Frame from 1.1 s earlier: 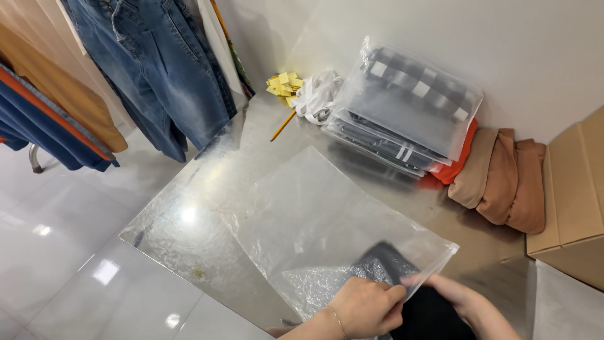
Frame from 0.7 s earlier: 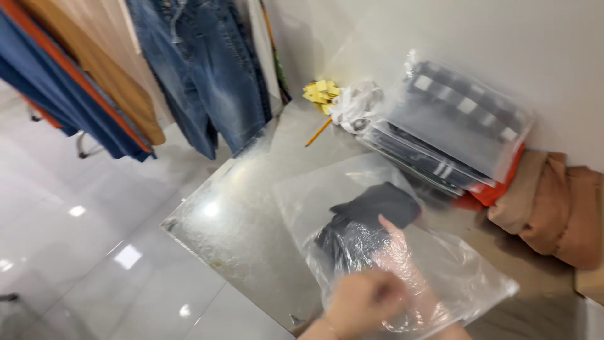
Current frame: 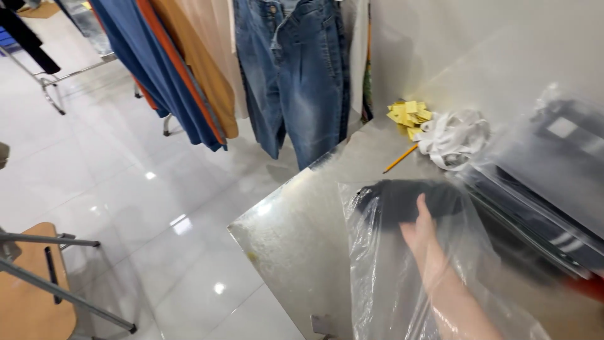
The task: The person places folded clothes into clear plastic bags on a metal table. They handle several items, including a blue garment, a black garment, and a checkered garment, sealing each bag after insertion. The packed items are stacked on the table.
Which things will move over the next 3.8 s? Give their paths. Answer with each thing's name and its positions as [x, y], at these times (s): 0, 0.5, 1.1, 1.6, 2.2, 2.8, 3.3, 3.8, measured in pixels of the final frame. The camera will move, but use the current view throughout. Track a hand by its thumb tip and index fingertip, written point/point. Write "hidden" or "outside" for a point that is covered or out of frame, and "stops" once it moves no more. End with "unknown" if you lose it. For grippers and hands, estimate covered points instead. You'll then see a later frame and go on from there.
folded black garment: [406, 203] [406, 204] [406, 204] [406, 204] [406, 204] [406, 204] [406, 204] [408, 295]
clear plastic zip bag: hidden hidden [420, 286] [419, 280] [429, 278] [400, 291] [405, 279] [414, 326]
right hand: [420, 188]/[412, 195] [442, 284]/[468, 270] outside outside outside outside [484, 325]/[455, 300] outside

